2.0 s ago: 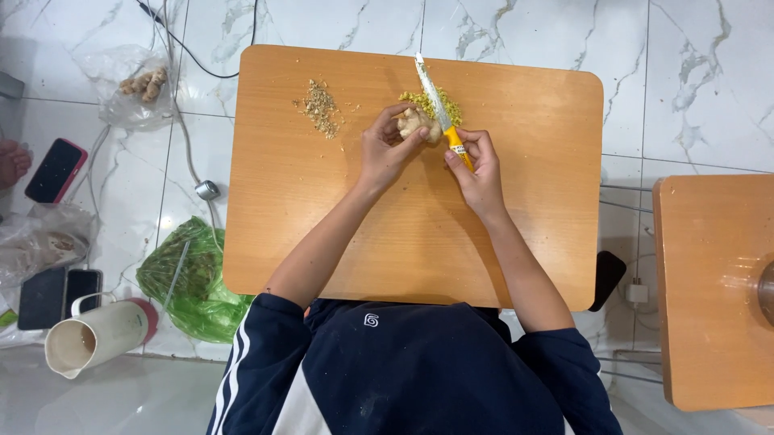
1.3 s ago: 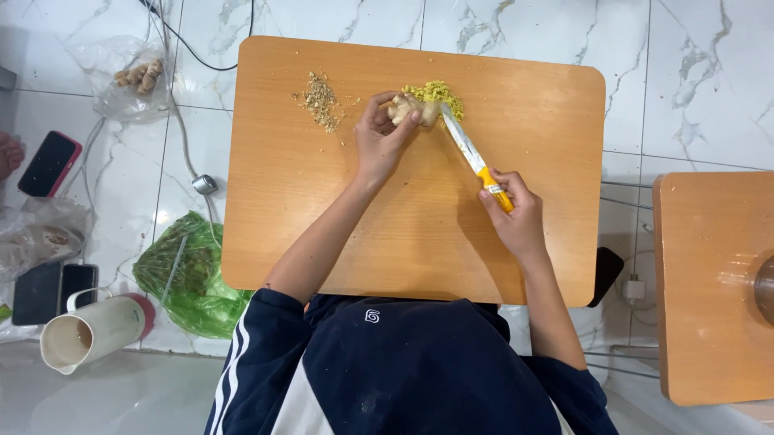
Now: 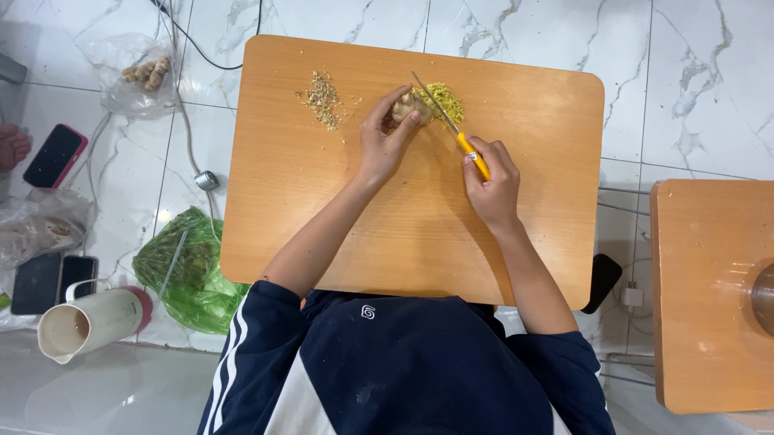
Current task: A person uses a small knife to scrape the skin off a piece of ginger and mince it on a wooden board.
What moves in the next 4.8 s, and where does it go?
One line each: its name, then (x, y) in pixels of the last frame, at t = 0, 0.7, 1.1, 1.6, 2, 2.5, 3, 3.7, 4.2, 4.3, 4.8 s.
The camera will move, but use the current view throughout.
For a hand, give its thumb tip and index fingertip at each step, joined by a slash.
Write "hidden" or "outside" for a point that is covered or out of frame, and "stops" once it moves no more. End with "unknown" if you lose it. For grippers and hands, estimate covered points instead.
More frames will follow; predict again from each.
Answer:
small knife with yellow handle: (455, 130) (456, 130) (461, 126) (460, 126) (460, 125) (455, 128) (463, 131) (459, 137) (516, 121) (502, 117) (452, 126)
knobby piece of ginger: (411, 110) (410, 110) (410, 110) (409, 108) (402, 105) (401, 107) (415, 119) (405, 117) (410, 114) (413, 116) (420, 125)
left hand: (419, 115)/(410, 87) (417, 113)/(407, 86) (414, 111)/(405, 85) (412, 108)/(400, 87) (400, 104)/(396, 86) (402, 106)/(394, 91) (427, 120)/(411, 93) (418, 115)/(404, 99) (416, 112)/(404, 95) (423, 115)/(410, 96) (431, 124)/(411, 99)
right hand: (467, 156)/(465, 140) (467, 157)/(466, 139) (471, 155)/(472, 137) (470, 155)/(473, 137) (471, 156)/(473, 141) (466, 160)/(474, 143) (470, 156)/(475, 138) (484, 169)/(475, 151) (521, 156)/(527, 134) (509, 154)/(512, 132) (465, 153)/(465, 141)

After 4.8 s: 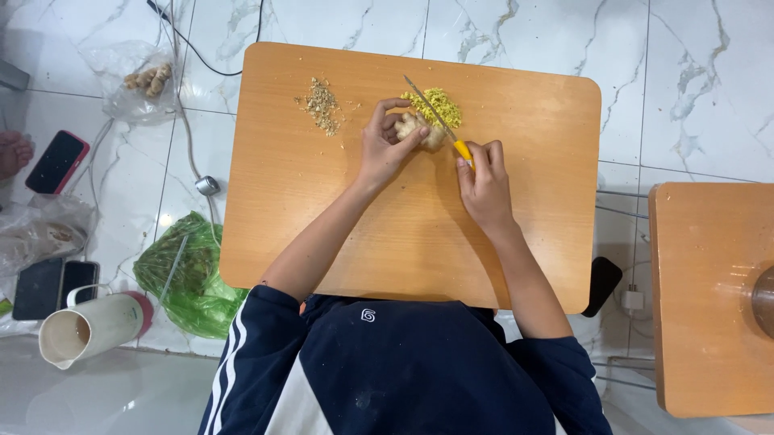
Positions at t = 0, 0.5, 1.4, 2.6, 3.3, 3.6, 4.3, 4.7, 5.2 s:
small knife with yellow handle: (449, 132) (437, 127) (511, 174) (466, 145) (470, 142) (463, 144) (465, 144) (467, 141) (470, 138)
knobby piece of ginger: (417, 130) (415, 131) (417, 122) (410, 113) stops
right hand: (462, 158)/(462, 146) (452, 161)/(458, 135) (518, 201)/(521, 183) (482, 166)/(472, 160) (487, 164)/(480, 153) (479, 165)/(475, 155) (482, 165)/(478, 152) (482, 161)/(480, 147) (479, 155)/(478, 142)

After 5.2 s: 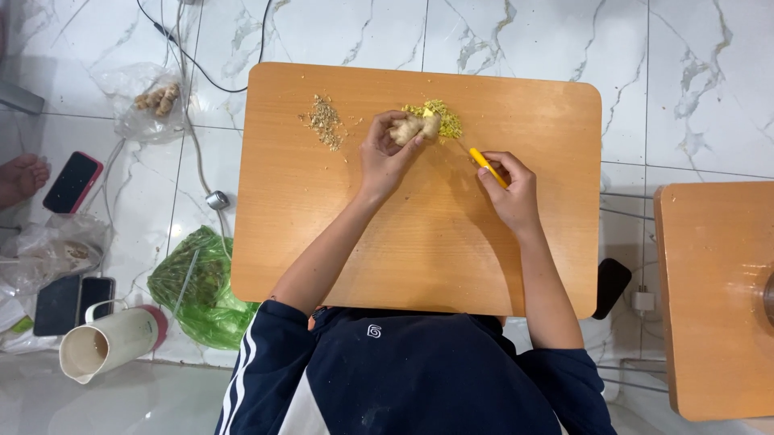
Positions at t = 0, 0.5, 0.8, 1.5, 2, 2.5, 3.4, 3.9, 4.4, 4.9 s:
small knife with yellow handle: (469, 150) (450, 177) (448, 179) (474, 186) stops
knobby piece of ginger: (414, 128) (408, 131) (413, 133) (424, 164) (428, 169) (427, 172) (430, 173) stops
left hand: (424, 136)/(405, 112) (423, 138)/(401, 108) (414, 135)/(408, 116) (416, 153)/(426, 150) (420, 160)/(431, 155) (420, 161)/(430, 160) (422, 159)/(434, 161) (418, 163)/(433, 166) (419, 163)/(429, 160) (421, 166)/(433, 167)
right hand: (479, 167)/(477, 155) (468, 199)/(466, 182) (458, 178)/(466, 152) (449, 154)/(424, 166) (448, 157)/(423, 171) (448, 157)/(425, 166) (450, 158)/(428, 169) (451, 159)/(429, 170) (445, 166)/(428, 188) (449, 160)/(435, 181)

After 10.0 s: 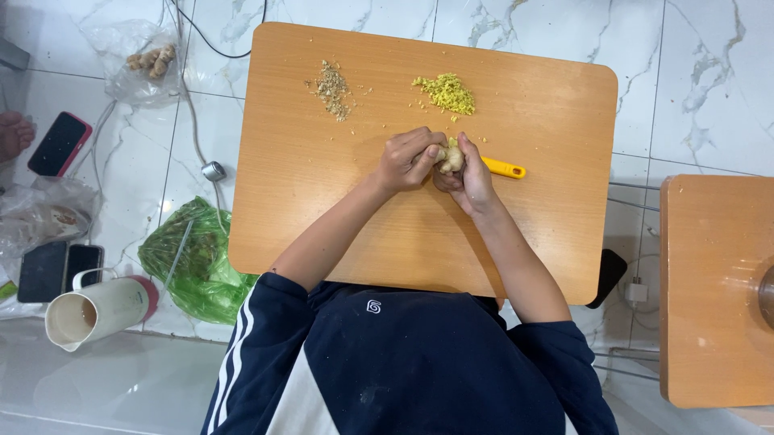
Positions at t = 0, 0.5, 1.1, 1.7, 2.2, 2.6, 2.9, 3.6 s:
knobby piece of ginger: (445, 156) (440, 154) (440, 151) (442, 147) (418, 125) (415, 143) (366, 166) (346, 169)
small knob of ginger: hidden (457, 158) (457, 156) (457, 152) (470, 145) (464, 147) (451, 144) (439, 147)
left hand: (436, 144)/(452, 142) (436, 144)/(449, 145) (435, 141)/(447, 144) (440, 138)/(448, 138) (420, 121)/(426, 108) (435, 152)/(415, 127) (379, 164)/(377, 155) (381, 177)/(361, 154)
right hand: (465, 129)/(448, 169) (464, 133)/(457, 172) (468, 131)/(457, 172) (473, 130)/(451, 167) (490, 126)/(462, 160) (484, 128)/(457, 157) (466, 133)/(446, 137) (424, 160)/(439, 132)

